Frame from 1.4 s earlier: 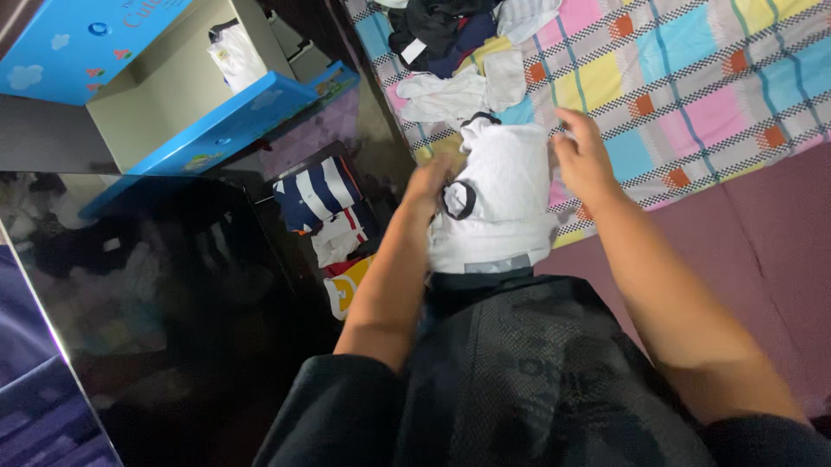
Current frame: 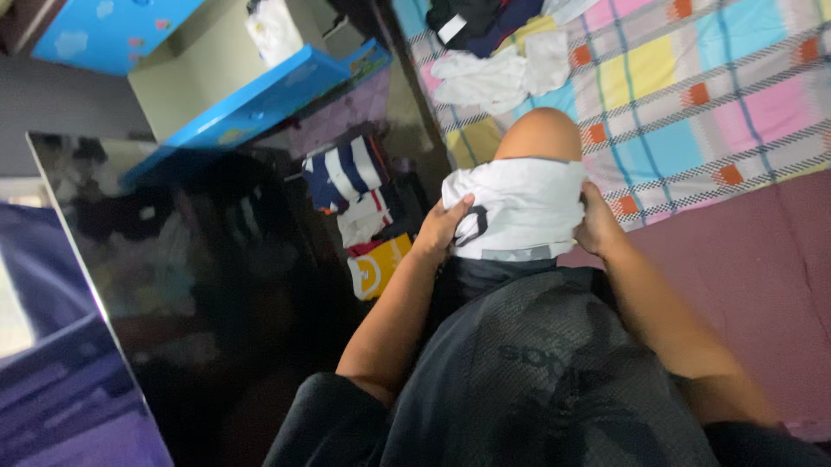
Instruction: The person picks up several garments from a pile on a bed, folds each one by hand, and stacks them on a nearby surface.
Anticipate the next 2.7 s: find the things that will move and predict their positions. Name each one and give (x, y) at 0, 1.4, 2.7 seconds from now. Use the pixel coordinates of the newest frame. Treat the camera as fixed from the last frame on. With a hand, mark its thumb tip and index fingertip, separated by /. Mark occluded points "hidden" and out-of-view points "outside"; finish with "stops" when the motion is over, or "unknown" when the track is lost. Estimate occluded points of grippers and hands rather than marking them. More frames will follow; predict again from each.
white Reebok T-shirt with black trim: (514, 211) (527, 213) (383, 268)
left hand: (468, 199)/(473, 206) (495, 243)/(489, 188) (377, 288)/(378, 290)
right hand: (585, 188)/(566, 189) (556, 218)/(525, 177) (403, 260)/(405, 243)

